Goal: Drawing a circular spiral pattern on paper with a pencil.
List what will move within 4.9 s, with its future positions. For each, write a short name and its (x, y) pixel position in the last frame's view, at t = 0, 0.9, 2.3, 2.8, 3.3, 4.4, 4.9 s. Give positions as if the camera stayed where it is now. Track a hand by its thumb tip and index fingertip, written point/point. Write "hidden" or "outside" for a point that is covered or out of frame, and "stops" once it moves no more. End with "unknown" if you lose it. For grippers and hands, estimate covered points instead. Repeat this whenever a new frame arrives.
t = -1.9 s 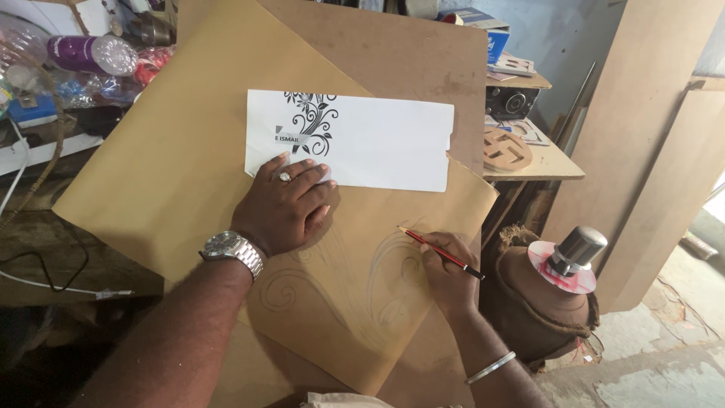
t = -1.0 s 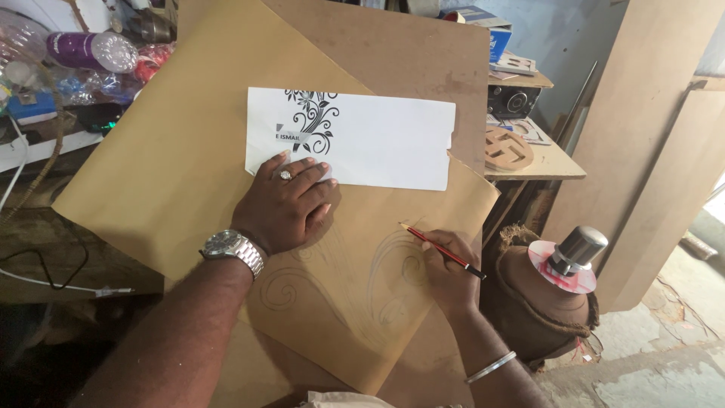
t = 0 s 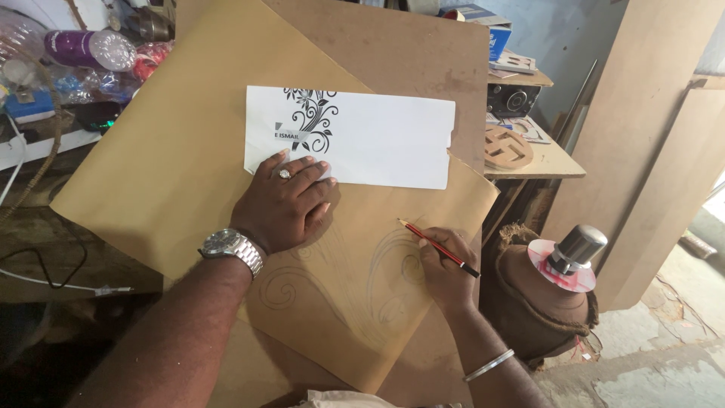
red and black pencil: (438, 247) (440, 249) (441, 245) (445, 246) (448, 249) stops
right hand: (424, 241)/(425, 234) (424, 243)/(425, 235) (427, 237)/(428, 230) (432, 238)/(433, 231) (438, 242)/(438, 234) (444, 242)/(444, 236) (439, 240)/(438, 234)

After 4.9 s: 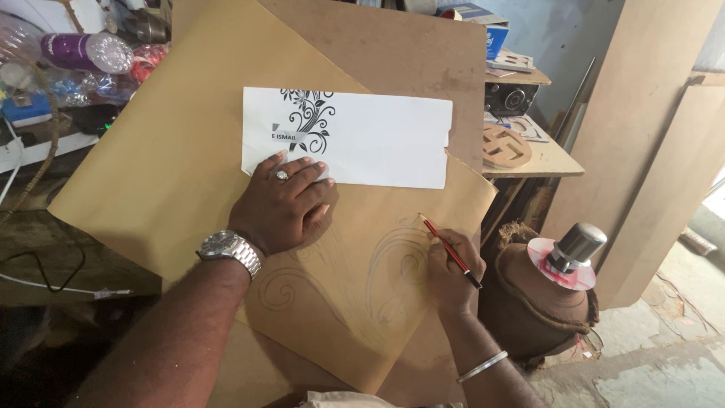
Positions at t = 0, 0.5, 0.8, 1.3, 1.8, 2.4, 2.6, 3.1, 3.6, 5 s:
red and black pencil: (450, 250) (446, 248) (442, 247) (440, 246) (437, 246) (436, 249) (436, 250) (443, 253) (443, 256) (425, 257)
white paper with black floral print: (346, 137) (346, 137) (346, 137) (346, 137) (346, 137) (346, 137) (346, 137) (346, 137) (346, 137) (321, 123)
left hand: (323, 208)/(326, 183) (323, 208)/(326, 184) (323, 207)/(326, 184) (323, 208)/(326, 184) (323, 208)/(326, 183) (323, 208)/(326, 184) (323, 208)/(325, 183) (323, 207)/(327, 184) (323, 207)/(326, 185) (314, 193)/(312, 171)
right hand: (439, 240)/(437, 234) (434, 239)/(433, 233) (431, 239)/(431, 232) (427, 239)/(427, 232) (424, 239)/(425, 232) (421, 242)/(424, 236) (421, 243)/(422, 237) (428, 248)/(428, 241) (427, 250)/(428, 243) (412, 255)/(415, 237)

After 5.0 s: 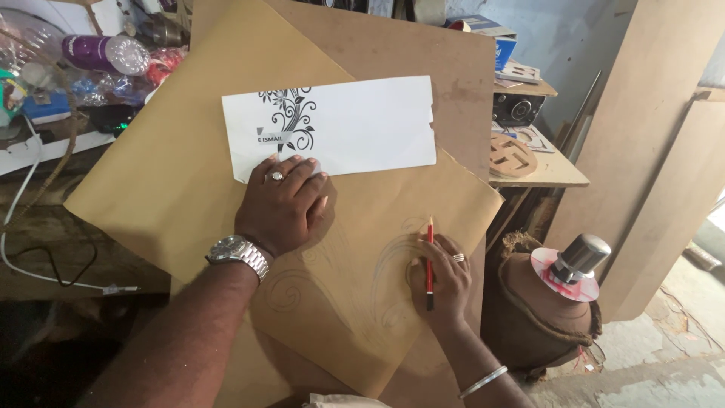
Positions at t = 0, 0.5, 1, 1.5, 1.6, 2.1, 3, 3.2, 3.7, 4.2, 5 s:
red and black pencil: (431, 263) (378, 334) (375, 344) stops
right hand: (418, 261)/(421, 244) (371, 342)/(369, 326) (364, 354)/(365, 335) stops

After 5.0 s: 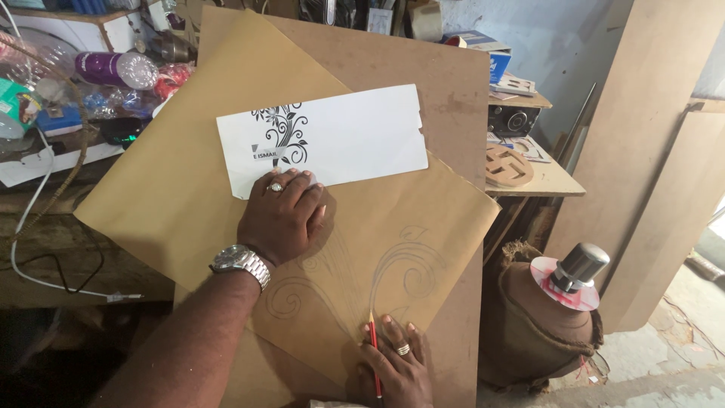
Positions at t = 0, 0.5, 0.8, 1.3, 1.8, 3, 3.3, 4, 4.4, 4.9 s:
red and black pencil: (375, 355) (375, 355) (370, 357) (368, 351) (363, 350) (364, 351) (399, 320) (399, 288) stops
white paper with black floral print: (324, 142) (324, 142) (305, 149) (328, 168) (347, 161) stops
large tan paper sheet: (294, 204) (294, 204) (289, 209) (306, 203) (322, 193) stops
left hand: (321, 208)/(317, 188) (321, 208)/(317, 188) (324, 230)/(314, 200) (334, 247)/(328, 214) (338, 232)/(337, 204) stops
right hand: (364, 366)/(365, 346) (364, 367)/(365, 347) (358, 370)/(360, 348) (357, 363)/(358, 342) (352, 362)/(353, 342) (353, 363)/(354, 347) (383, 319)/(373, 301) (386, 286)/(383, 279) stops

